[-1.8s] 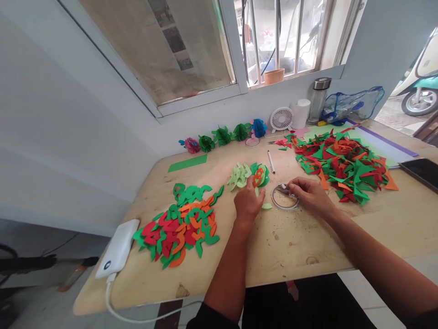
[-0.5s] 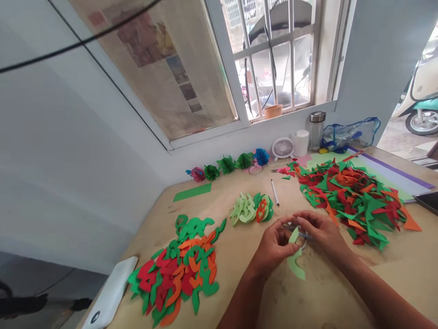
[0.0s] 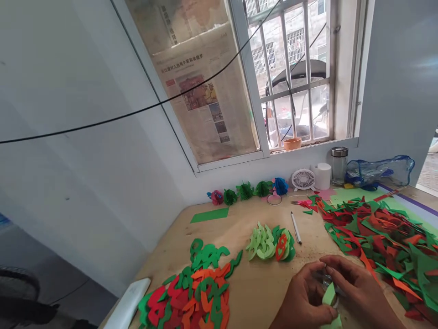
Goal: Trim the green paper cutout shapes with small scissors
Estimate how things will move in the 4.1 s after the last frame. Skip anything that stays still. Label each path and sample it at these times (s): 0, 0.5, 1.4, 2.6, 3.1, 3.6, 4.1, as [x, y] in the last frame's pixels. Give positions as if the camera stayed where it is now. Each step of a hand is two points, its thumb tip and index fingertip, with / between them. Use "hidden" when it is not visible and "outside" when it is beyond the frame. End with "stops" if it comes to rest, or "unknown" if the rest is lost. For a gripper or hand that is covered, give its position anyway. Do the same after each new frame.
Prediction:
light green paper cutout: [330, 296] [332, 296] [289, 250] [290, 249] [303, 272] [309, 279] [302, 281]
left hand: [345, 325]/[329, 269] [340, 326]/[326, 268] [301, 265]/[286, 245] [301, 264]/[287, 246] [299, 264]/[292, 252] [302, 265]/[315, 274] [303, 266]/[302, 270]
right hand: [325, 268]/[319, 266] [326, 267]/[326, 271] [328, 260]/[335, 276] [298, 258]/[299, 261] [299, 256]/[302, 260] [303, 255]/[305, 261] [303, 254]/[305, 259]

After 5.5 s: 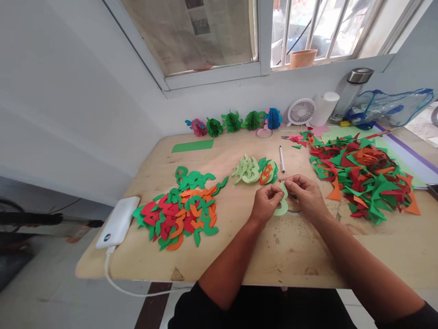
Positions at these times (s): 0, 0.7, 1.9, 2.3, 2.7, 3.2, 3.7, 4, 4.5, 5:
light green paper cutout: [283, 200] [284, 190] [281, 188] [280, 186] [280, 186] [279, 187] [278, 188] [281, 192] [279, 200] [279, 200]
left hand: [288, 192]/[281, 197] [287, 194]/[282, 189] [283, 194]/[282, 189] [281, 193]/[279, 187] [281, 193]/[279, 187] [279, 194]/[280, 188] [286, 193]/[280, 193] [289, 197]/[284, 196] [283, 188]/[280, 192] [283, 188]/[280, 192]
right hand: [285, 182]/[286, 185] [285, 181]/[287, 185] [296, 175]/[296, 179] [289, 179]/[290, 184] [294, 177]/[294, 179] [285, 182]/[286, 185] [287, 182]/[286, 185] [285, 183]/[286, 185] [282, 184]/[283, 187] [281, 186]/[283, 188]

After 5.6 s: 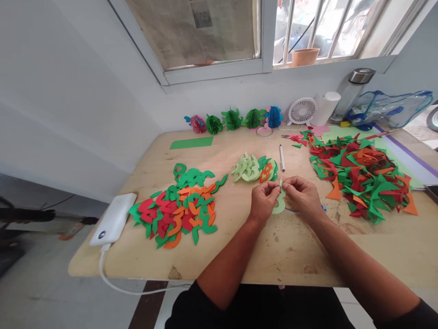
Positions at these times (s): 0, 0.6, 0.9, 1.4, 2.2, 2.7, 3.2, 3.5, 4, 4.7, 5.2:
light green paper cutout: [280, 200] [280, 200] [280, 200] [279, 201] [280, 201] [280, 195] [277, 192] [281, 194] [285, 195] stops
right hand: [282, 184]/[284, 187] [282, 185]/[284, 188] [282, 185]/[284, 188] [282, 186]/[281, 189] [282, 185]/[281, 188] [295, 174]/[289, 179] [298, 183]/[292, 183] [296, 186]/[289, 185] stops

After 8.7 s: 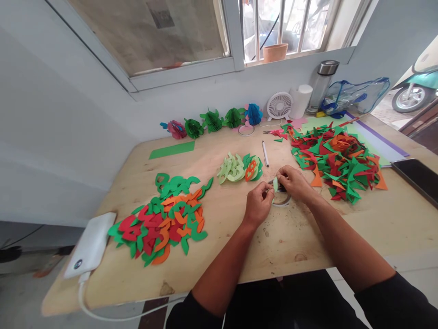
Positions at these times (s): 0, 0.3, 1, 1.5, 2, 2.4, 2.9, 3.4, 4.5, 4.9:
light green paper cutout: [275, 186] [268, 188] [261, 185] [267, 185] stops
left hand: [273, 191]/[273, 195] [269, 186]/[268, 189] [263, 179]/[263, 179] [266, 180]/[266, 183] [264, 180]/[265, 181] [264, 179]/[265, 184] [268, 182]/[267, 184] stops
right hand: [279, 176]/[279, 180] [280, 172]/[281, 177] [265, 181]/[266, 185] [267, 178]/[268, 182] stops

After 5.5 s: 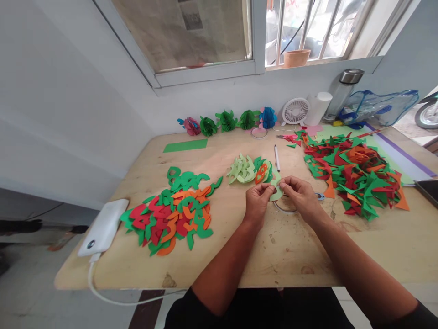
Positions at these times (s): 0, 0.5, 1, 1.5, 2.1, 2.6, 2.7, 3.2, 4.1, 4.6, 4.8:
right hand: [278, 184]/[279, 188] [279, 185]/[278, 190] [280, 186]/[278, 189] [280, 186]/[278, 189] [279, 187]/[276, 190] [286, 182]/[281, 180] [283, 182]/[279, 184] [282, 182]/[283, 189] [296, 189]/[287, 190] stops

